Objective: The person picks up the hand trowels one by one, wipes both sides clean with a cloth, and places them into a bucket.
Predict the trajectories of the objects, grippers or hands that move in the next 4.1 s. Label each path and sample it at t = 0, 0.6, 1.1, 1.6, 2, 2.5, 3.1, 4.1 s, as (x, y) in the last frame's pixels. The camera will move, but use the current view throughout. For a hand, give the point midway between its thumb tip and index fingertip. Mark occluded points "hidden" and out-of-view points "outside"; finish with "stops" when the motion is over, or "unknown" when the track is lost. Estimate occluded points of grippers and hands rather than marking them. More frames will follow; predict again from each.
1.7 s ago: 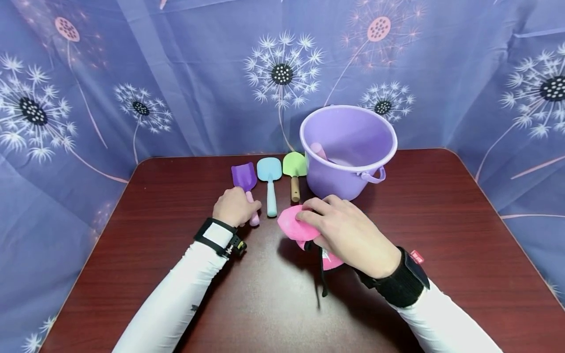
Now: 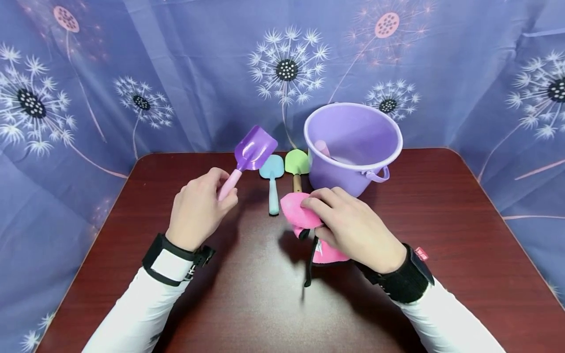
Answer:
purple trowel with pink handle: (242, 169) (256, 186) (268, 203) (274, 204) (271, 201) (272, 200) stops
pink cloth with black trim: (312, 228) (305, 221) (302, 223) (309, 217) (316, 211) (319, 211) (308, 222) (308, 222)
left hand: (233, 186) (244, 201) (259, 215) (261, 218) (261, 216) (261, 215) (265, 219) (266, 215)
right hand: (311, 217) (308, 212) (302, 214) (311, 205) (318, 199) (322, 198) (308, 211) (307, 210)

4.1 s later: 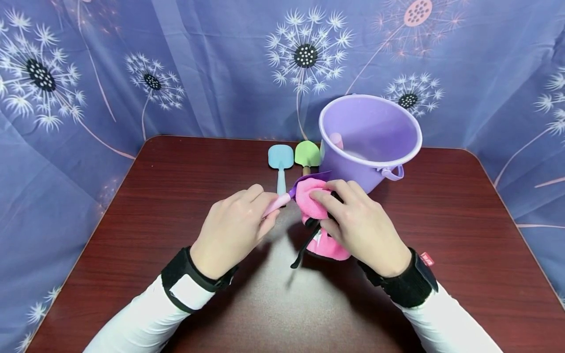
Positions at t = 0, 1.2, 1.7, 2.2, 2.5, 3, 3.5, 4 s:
pink cloth with black trim: (320, 218) (329, 214) (318, 225) (313, 226) (316, 225) (329, 215) (332, 211) (319, 219)
right hand: (321, 205) (333, 202) (320, 216) (311, 219) (318, 215) (333, 202) (334, 199) (321, 210)

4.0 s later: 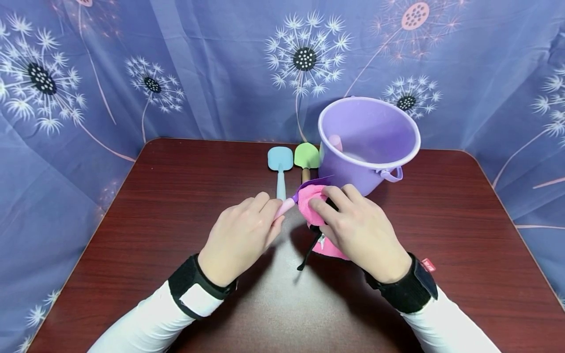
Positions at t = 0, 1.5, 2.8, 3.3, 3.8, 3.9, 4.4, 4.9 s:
purple trowel with pink handle: (295, 199) (293, 197) (290, 194) (278, 184) (278, 182) (278, 183) (279, 185) (285, 198)
pink cloth with black trim: (319, 221) (329, 209) (321, 215) (317, 222) (317, 223) (317, 223) (317, 221) (315, 219)
left hand: (282, 213) (276, 211) (274, 209) (262, 199) (261, 195) (263, 195) (263, 199) (268, 207)
right hand: (320, 212) (330, 196) (322, 210) (315, 218) (316, 216) (315, 215) (316, 215) (311, 214)

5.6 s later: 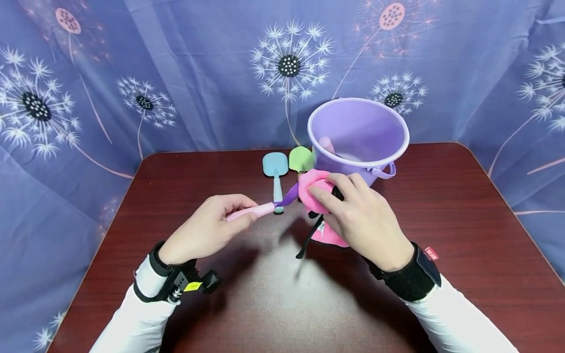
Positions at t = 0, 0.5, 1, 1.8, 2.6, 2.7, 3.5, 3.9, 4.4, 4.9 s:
pink cloth with black trim: (320, 206) (328, 202) (321, 208) (305, 224) (319, 208) (320, 207) (318, 213) (311, 219) (305, 225) (306, 228)
right hand: (322, 198) (330, 193) (324, 201) (302, 218) (317, 202) (319, 200) (317, 205) (307, 213) (303, 219) (304, 219)

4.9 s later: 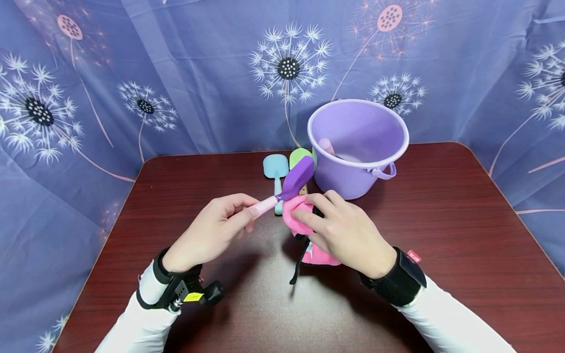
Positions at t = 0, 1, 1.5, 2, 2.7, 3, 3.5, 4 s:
pink cloth with black trim: (306, 229) (325, 208) (325, 208) (315, 218) (308, 228) (308, 228) (316, 216) (323, 210)
right hand: (304, 221) (325, 197) (326, 198) (313, 211) (306, 221) (307, 219) (316, 205) (323, 197)

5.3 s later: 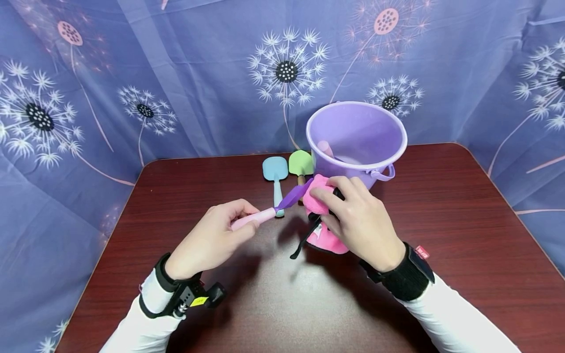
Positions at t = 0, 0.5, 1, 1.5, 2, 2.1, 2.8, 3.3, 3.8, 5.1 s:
purple trowel with pink handle: (279, 207) (278, 206) (277, 203) (274, 199) (269, 190) (268, 186) (289, 138) (310, 123) (327, 126) hidden
pink cloth with black trim: (322, 212) (314, 222) (308, 230) (306, 232) (308, 233) (308, 234) (311, 240) (312, 245) (312, 250) (311, 254)
left hand: (260, 225) (263, 224) (262, 220) (259, 217) (252, 207) (251, 202) (267, 148) (295, 125) (321, 123) (330, 143)
right hand: (320, 203) (310, 213) (306, 222) (303, 225) (304, 227) (305, 227) (305, 232) (306, 236) (305, 239) (305, 244)

